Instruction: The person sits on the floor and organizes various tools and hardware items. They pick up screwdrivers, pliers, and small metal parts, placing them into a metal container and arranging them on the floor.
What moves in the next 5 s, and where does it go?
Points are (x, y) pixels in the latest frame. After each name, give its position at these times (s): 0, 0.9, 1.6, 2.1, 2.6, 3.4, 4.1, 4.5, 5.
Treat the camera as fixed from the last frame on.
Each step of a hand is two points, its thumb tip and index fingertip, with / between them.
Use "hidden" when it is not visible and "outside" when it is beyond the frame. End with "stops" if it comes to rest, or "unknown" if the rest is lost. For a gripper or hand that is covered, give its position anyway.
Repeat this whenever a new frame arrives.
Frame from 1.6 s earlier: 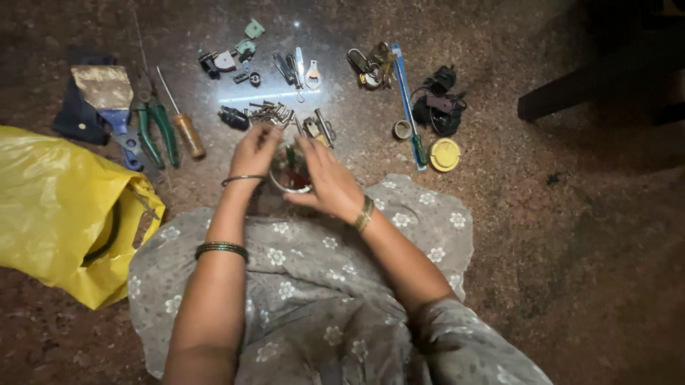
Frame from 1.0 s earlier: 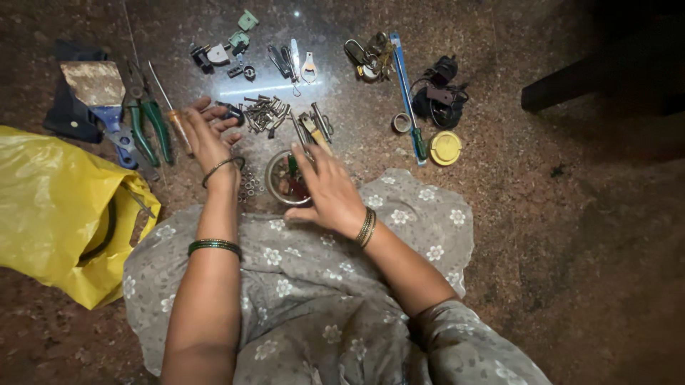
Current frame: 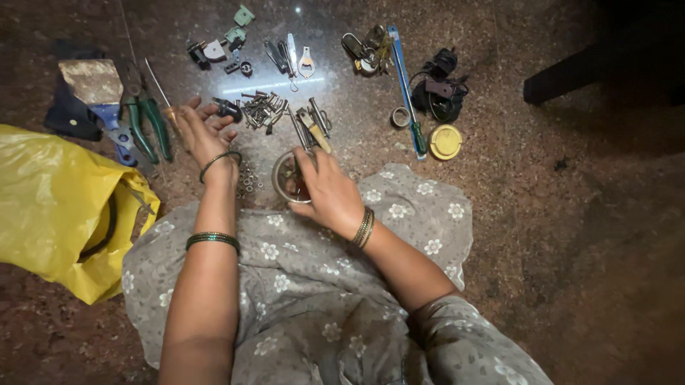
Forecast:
small flat tool with pale wooden handle: (315, 130) (315, 130) (308, 135) (271, 110) (208, 119) (124, 130) stops
left hand: (182, 109)/(194, 100) (198, 107)/(207, 101) (208, 107)/(216, 103) (274, 121)/(274, 113) (103, 109)/(103, 103) (199, 131)/(191, 121) (250, 137)/(244, 128) (260, 140)/(256, 130) (259, 143)/(258, 131)
right hand: (293, 208)/(299, 146) (335, 129)/(340, 125) (318, 148)/(323, 141) (293, 137)/(288, 124) (302, 135)/(295, 127) (320, 118)/(315, 112) (322, 118)/(316, 107) (313, 115)/(306, 104) (310, 113)/(313, 106)

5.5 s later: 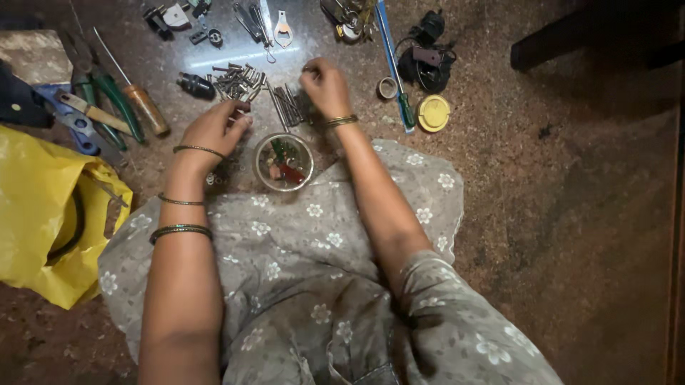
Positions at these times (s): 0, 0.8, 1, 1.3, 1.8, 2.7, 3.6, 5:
roll of black tape: (386, 88) (386, 88) (386, 88) (386, 88) (386, 88) (386, 88) (380, 87) (277, 110)
left hand: (246, 121)/(243, 108) (251, 119)/(246, 107) (247, 117)/(243, 107) (241, 125)/(233, 120) (241, 122)/(236, 113) (230, 128)/(239, 114) (234, 125)/(237, 113) (279, 135)/(266, 87)
right hand: (307, 74)/(308, 68) (302, 157)/(299, 142) (298, 156)/(295, 141) (302, 152)/(293, 137) (300, 154)/(288, 137) (301, 151)/(289, 137) (364, 98)/(371, 79) (301, 133)/(301, 113)

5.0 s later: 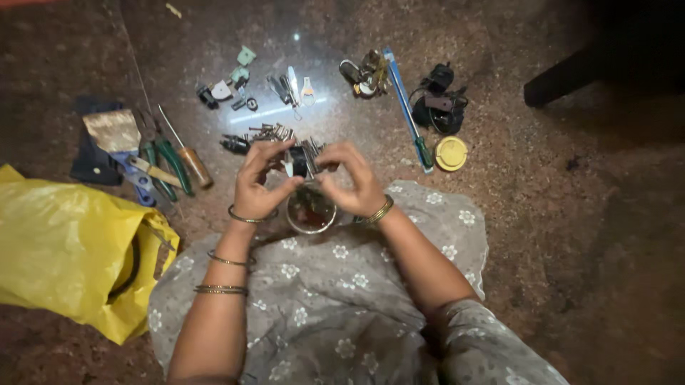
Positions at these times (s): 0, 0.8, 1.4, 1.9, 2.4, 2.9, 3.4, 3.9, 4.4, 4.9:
roll of black tape: (298, 161) (304, 178) (299, 179) (305, 189) (301, 166) (305, 179) (303, 180) (298, 178) (295, 179) (298, 186)
left hand: (301, 182)/(289, 143) (306, 193)/(305, 162) (300, 191)/(300, 168) (306, 204)/(307, 176) (300, 182)/(287, 155) (288, 168)/(286, 161) (289, 170)/(284, 166) (285, 168)/(279, 167) (278, 163)/(281, 164) (248, 163)/(258, 164)
right hand: (320, 179)/(318, 162) (320, 163)/(315, 164) (317, 181)/(319, 167) (321, 172)/(320, 173) (309, 187)/(307, 153) (309, 190)/(304, 163) (307, 191)/(301, 166) (305, 189)/(297, 167) (306, 192)/(296, 169) (315, 195)/(300, 177)

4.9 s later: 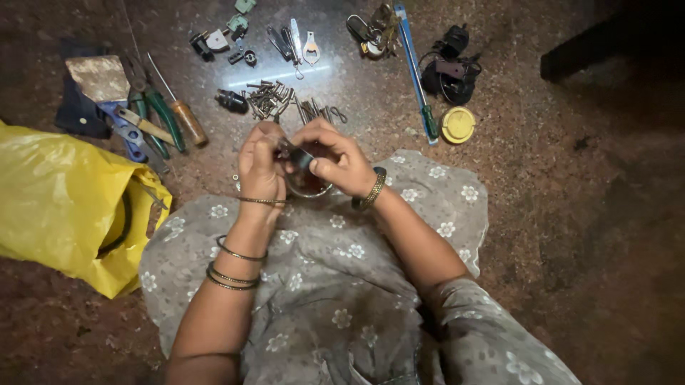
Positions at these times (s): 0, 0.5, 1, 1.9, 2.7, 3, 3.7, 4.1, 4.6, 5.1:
roll of black tape: (299, 156) (323, 164) (368, 206) (357, 236) (354, 224) (365, 235) (364, 230) (380, 216) (372, 232) (355, 229)
left hand: (246, 129)/(257, 130) (306, 172)/(295, 157) (349, 205)/(343, 202) (319, 215)/(320, 208) (343, 228)/(328, 208) (348, 237)/(340, 226) (344, 235)/(340, 236) (388, 257)/(386, 258) (381, 280)/(358, 232) (358, 254)/(349, 230)
right hand: (318, 167)/(302, 147) (338, 172)/(323, 150) (363, 223)/(357, 185) (365, 260)/(349, 221) (381, 240)/(349, 212) (373, 252)/(347, 217) (360, 256)/(351, 202) (376, 241)/(388, 183) (383, 263)/(379, 199) (375, 266)/(382, 222)

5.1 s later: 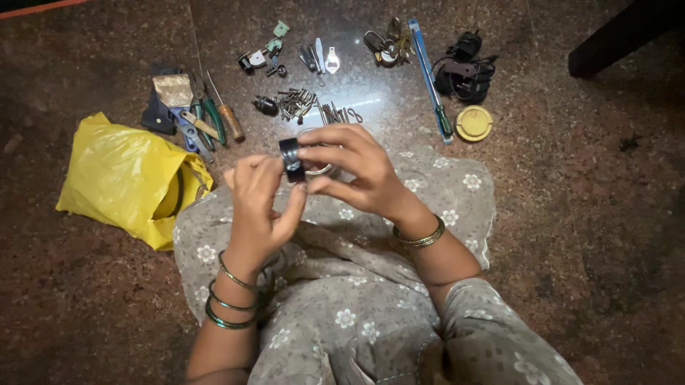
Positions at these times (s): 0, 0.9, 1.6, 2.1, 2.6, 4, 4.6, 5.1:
roll of black tape: (292, 159) (299, 175) (296, 175) (287, 174) (276, 164) (281, 174) (315, 150) (313, 155)
left hand: (303, 188)/(292, 164) (314, 198)/(304, 186) (310, 192)/(300, 189) (302, 191)/(293, 186) (281, 187)/(283, 182) (258, 188)/(274, 167) (261, 117)/(265, 119) (273, 115)/(276, 118)
right hand: (309, 192)/(305, 149) (326, 158)/(318, 157) (317, 168)/(318, 165) (303, 180)/(303, 160) (292, 204)/(286, 183) (336, 142)/(331, 123) (310, 154)/(312, 137) (302, 146)/(308, 133)

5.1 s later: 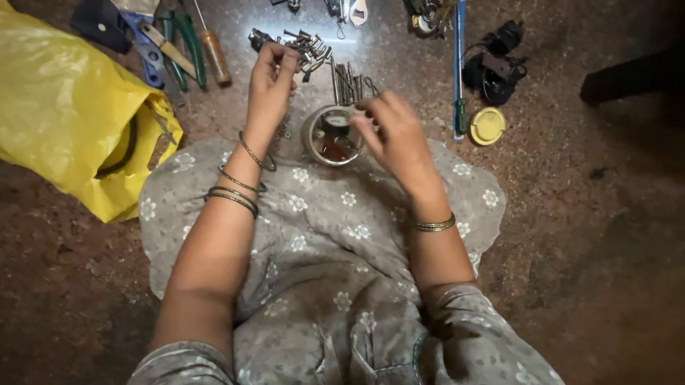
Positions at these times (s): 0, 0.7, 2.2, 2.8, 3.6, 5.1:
looped metal wire clip: (370, 84) (370, 84) (343, 115) hidden hidden hidden
left hand: (293, 55)/(293, 59) (312, 66)/(310, 66) (304, 69)/(301, 69) stops
right hand: (351, 120)/(361, 105) (387, 90)/(389, 84) (352, 126)/(349, 112) (396, 90)/(398, 85) (380, 96)/(382, 86) (383, 100)/(384, 94)

